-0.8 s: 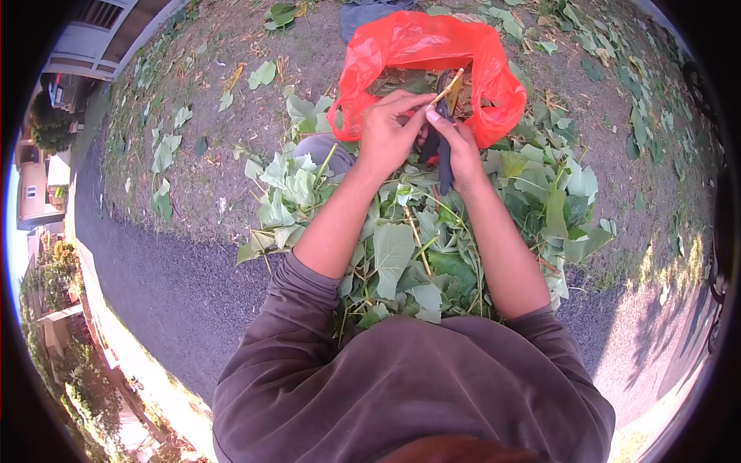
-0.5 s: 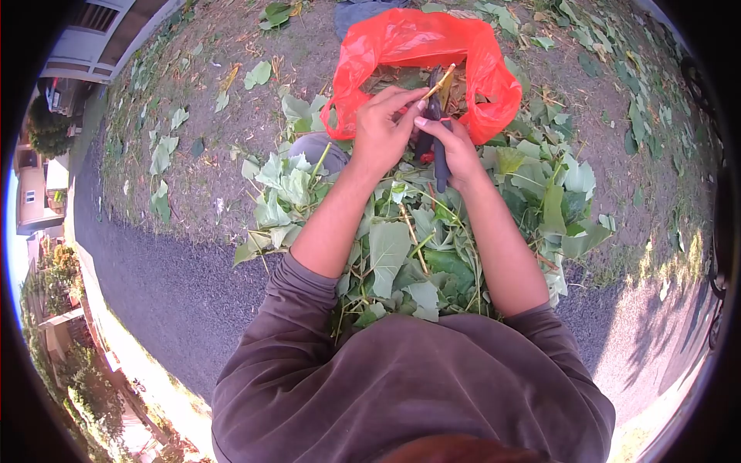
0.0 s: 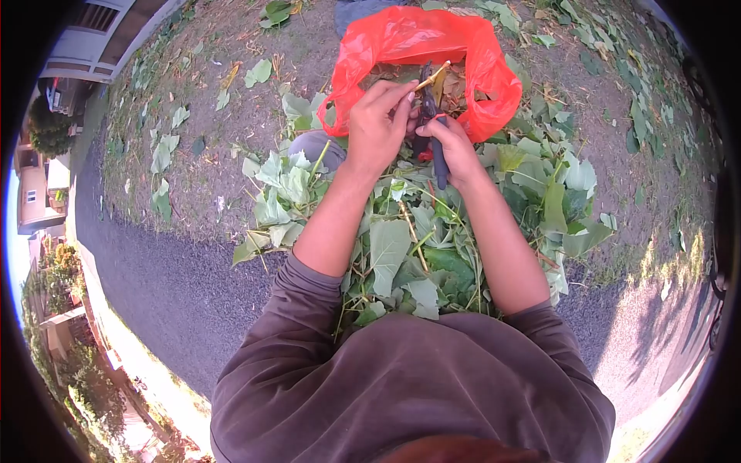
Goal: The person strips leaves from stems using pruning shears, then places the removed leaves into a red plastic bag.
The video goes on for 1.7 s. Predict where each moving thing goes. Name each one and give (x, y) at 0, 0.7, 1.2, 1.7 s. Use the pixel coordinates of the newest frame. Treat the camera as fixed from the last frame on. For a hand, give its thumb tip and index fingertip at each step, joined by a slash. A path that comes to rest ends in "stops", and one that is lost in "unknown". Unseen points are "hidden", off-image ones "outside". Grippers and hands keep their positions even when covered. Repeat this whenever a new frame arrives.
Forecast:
black pruning shears: (428, 112) (429, 116) (427, 127) (432, 125)
short yellow-green stem: (432, 78) (414, 64) (420, 62) hidden
left hand: (410, 100)/(418, 82) (392, 82)/(393, 71) (397, 89)/(402, 80) (403, 106)/(410, 96)
right hand: (421, 124)/(413, 116) (423, 130)/(413, 119) (435, 151)/(401, 139) (440, 146)/(404, 130)

